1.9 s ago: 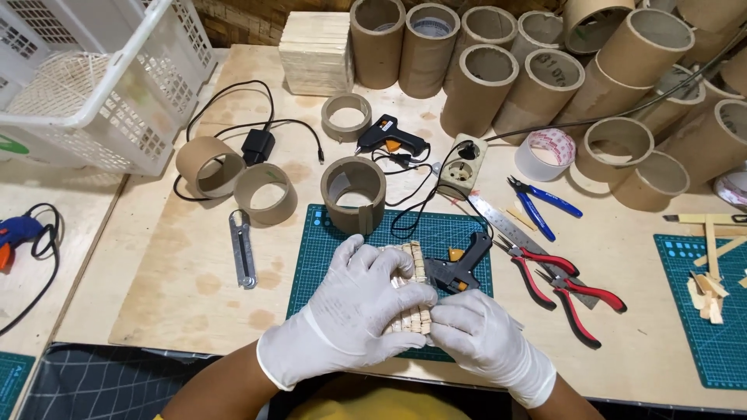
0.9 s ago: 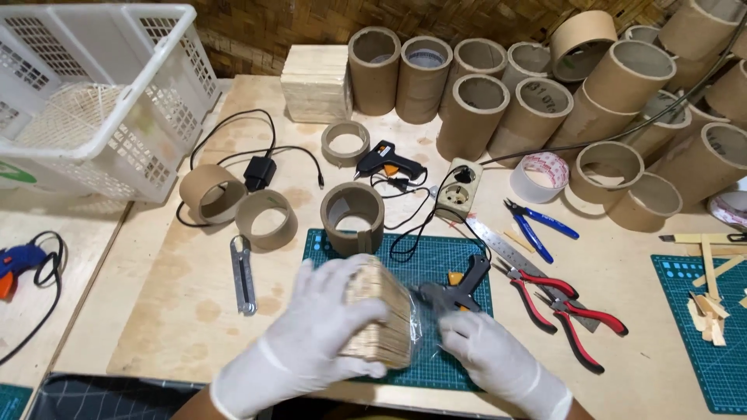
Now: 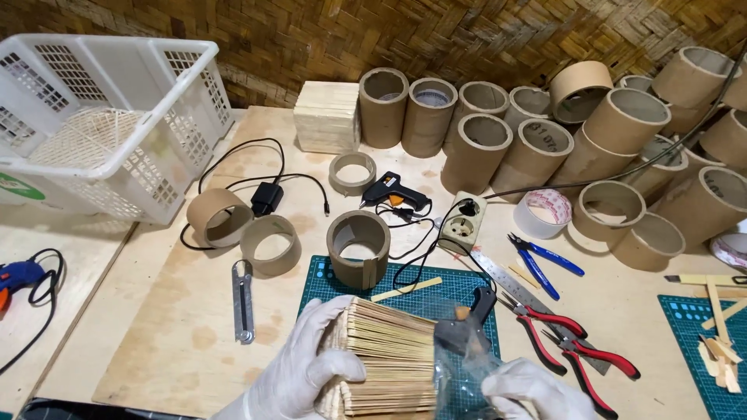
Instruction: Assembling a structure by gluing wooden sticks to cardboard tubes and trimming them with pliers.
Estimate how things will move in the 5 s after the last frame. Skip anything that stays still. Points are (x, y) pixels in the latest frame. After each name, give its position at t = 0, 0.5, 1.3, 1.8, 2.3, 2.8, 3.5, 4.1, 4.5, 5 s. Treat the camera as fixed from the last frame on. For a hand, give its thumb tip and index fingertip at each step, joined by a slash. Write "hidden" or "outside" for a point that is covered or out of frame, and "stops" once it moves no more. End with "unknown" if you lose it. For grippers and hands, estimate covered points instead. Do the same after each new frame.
plastic-wrapped pack of wooden sticks: (383, 359) (390, 361) (394, 366) (392, 369) (395, 371) (394, 368) (396, 370) (387, 374) (394, 368) (427, 376)
left hand: outside/(366, 368) outside/(352, 364) outside/(352, 324) outside/(350, 313) outside/(367, 337) outside/(370, 338) outside/(368, 353) (374, 417)/(356, 358) (377, 402)/(365, 375) outside/(376, 414)
right hand: (484, 418)/(482, 381) (484, 355)/(484, 355) (478, 353)/(464, 301) (451, 338)/(422, 327) (487, 386)/(457, 344) (458, 360)/(445, 339) (499, 321)/(492, 319) (429, 394)/(437, 325) (418, 319)/(393, 306) (454, 295)/(420, 299)

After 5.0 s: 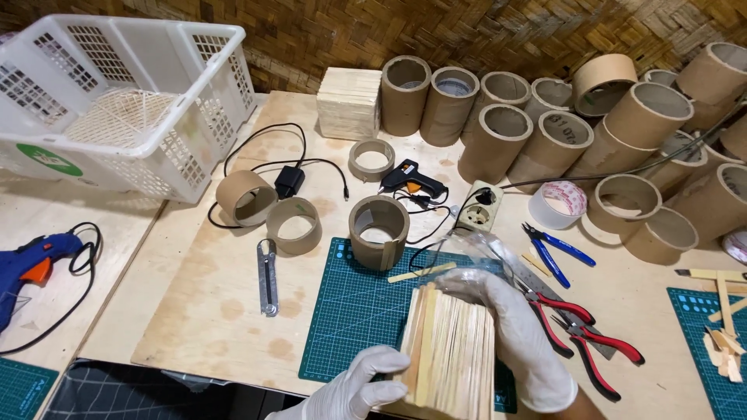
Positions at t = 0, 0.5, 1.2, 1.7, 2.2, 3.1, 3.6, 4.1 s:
plastic-wrapped pack of wooden sticks: (449, 352) (459, 354) (455, 342) (456, 340) (469, 348) (472, 357) (486, 356) (486, 111)
left hand: (403, 419)/(403, 383) (415, 419)/(428, 395) (393, 327)/(385, 292) (390, 307)/(390, 315) (397, 382)/(398, 376) (435, 352)/(435, 297) (431, 358)/(435, 290) (415, 93)/(429, 48)
right hand: (477, 279)/(444, 282) (444, 283)/(432, 280) (430, 419)/(416, 392) (422, 415)/(420, 375) (444, 418)/(450, 391) (465, 385)/(534, 356) (551, 353)/(556, 331) (460, 191)/(599, 52)

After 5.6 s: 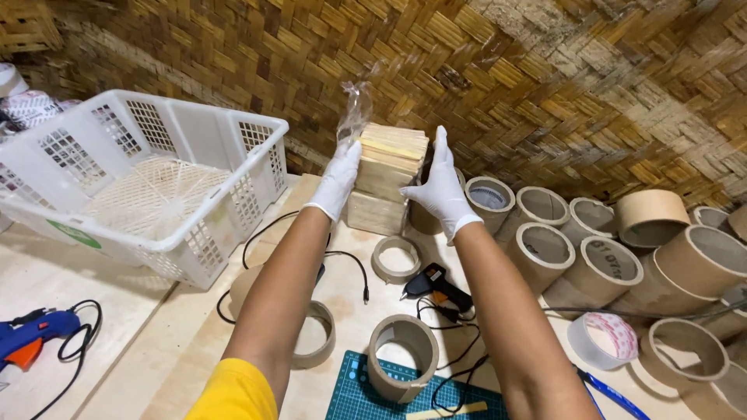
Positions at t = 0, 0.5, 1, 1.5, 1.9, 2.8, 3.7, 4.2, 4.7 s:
thick cardboard tube: (402, 357) (402, 357) (402, 357) (402, 357) (402, 357) (410, 355) (418, 346) (438, 372) (435, 375)
small bunch of wooden sticks: hidden hidden hidden hidden hidden (429, 413) (409, 366) (425, 410) (423, 418)
left hand: (360, 138)/(356, 134) (340, 131)/(298, 113) (402, 163)/(365, 143) (389, 174)/(373, 163) (382, 202)/(377, 184) outside/(429, 372) (400, 371)/(399, 360) (424, 417)/(421, 405) outside/(428, 406)
right hand: (401, 193)/(442, 125) (475, 201)/(474, 162) unknown

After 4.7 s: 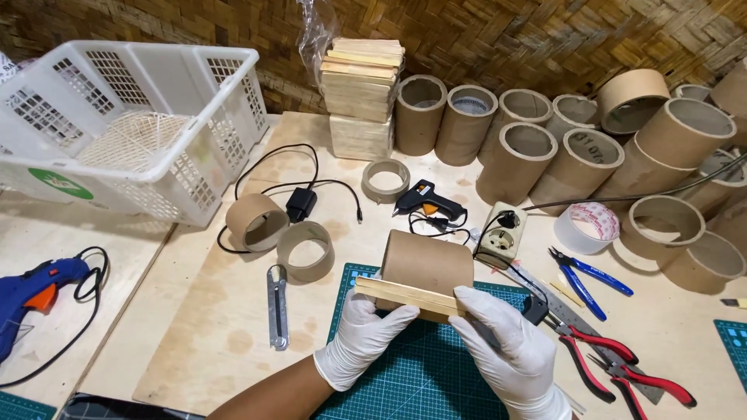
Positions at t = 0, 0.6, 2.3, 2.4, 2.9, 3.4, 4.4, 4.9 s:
thick cardboard tube: (425, 274) (422, 273) (354, 215) (356, 217) (415, 270) (447, 274) (444, 289) (447, 296)
small bunch of wooden sticks: (409, 296) (414, 307) (335, 219) (348, 227) (438, 316) (469, 309) (464, 320) (468, 325)
left hand: (419, 305)/(415, 290) (428, 316)/(410, 298) (313, 254)/(338, 209) (316, 259)/(338, 210) (417, 347)/(382, 246) (433, 362)/(401, 249) (421, 354)/(418, 257) (419, 350)/(419, 258)

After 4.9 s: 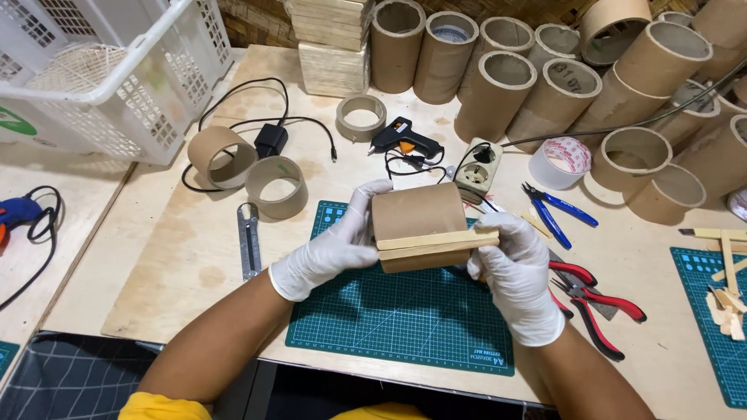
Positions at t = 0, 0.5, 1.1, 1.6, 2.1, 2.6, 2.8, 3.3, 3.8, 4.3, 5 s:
thick cardboard tube: (420, 226) (421, 255) (381, 201) (389, 208) (399, 217) (407, 226) (408, 230) (413, 235) (409, 244) stops
small bunch of wooden sticks: (438, 243) (433, 257) (370, 200) (390, 210) (404, 223) (415, 233) (414, 236) (419, 247) (401, 249) (412, 257) (411, 255)
blue-handled cutting pliers: (552, 209) (552, 209) (544, 205) (543, 203) (487, 222) (476, 244) (476, 244) (476, 249) (483, 261) (471, 260) (462, 260)
left hand: (388, 265)/(391, 182) (393, 289)/(416, 220) (380, 228)/(372, 164) (393, 238)/(380, 167) (403, 249)/(389, 170) (411, 256)/(401, 180) (410, 258)/(406, 186) (412, 269)/(397, 183) (400, 255)/(398, 184) (410, 271)/(391, 188) (410, 267)/(387, 187)
right hand: (479, 243)/(484, 222) (465, 239)/(452, 213) (542, 232)/(558, 229) (546, 228)/(558, 223) (503, 246)/(494, 234) (490, 272)/(471, 242) (489, 273)/(475, 239) (487, 277)/(473, 247) (500, 277)/(475, 273) (480, 290)/(471, 258) (472, 285)/(460, 260)

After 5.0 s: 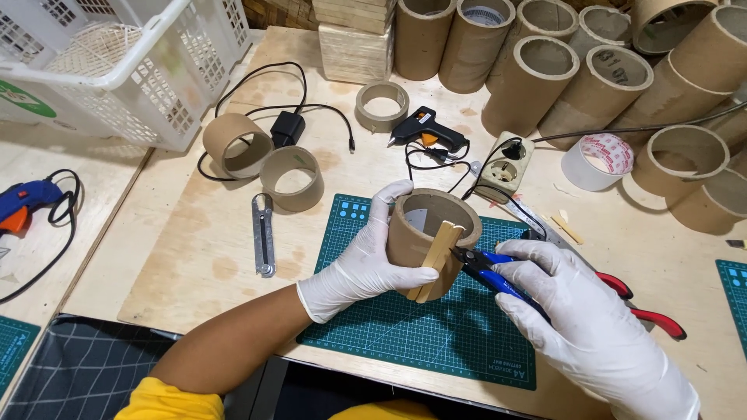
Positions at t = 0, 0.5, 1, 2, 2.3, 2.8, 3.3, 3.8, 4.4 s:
right hand: (501, 298)/(488, 268) (504, 290)/(489, 275) (505, 286)/(493, 278) (501, 284)/(492, 273) (501, 286)/(488, 272) (501, 285)/(488, 272) (503, 287)/(502, 278) (504, 288)/(491, 274) (497, 286)/(483, 244)

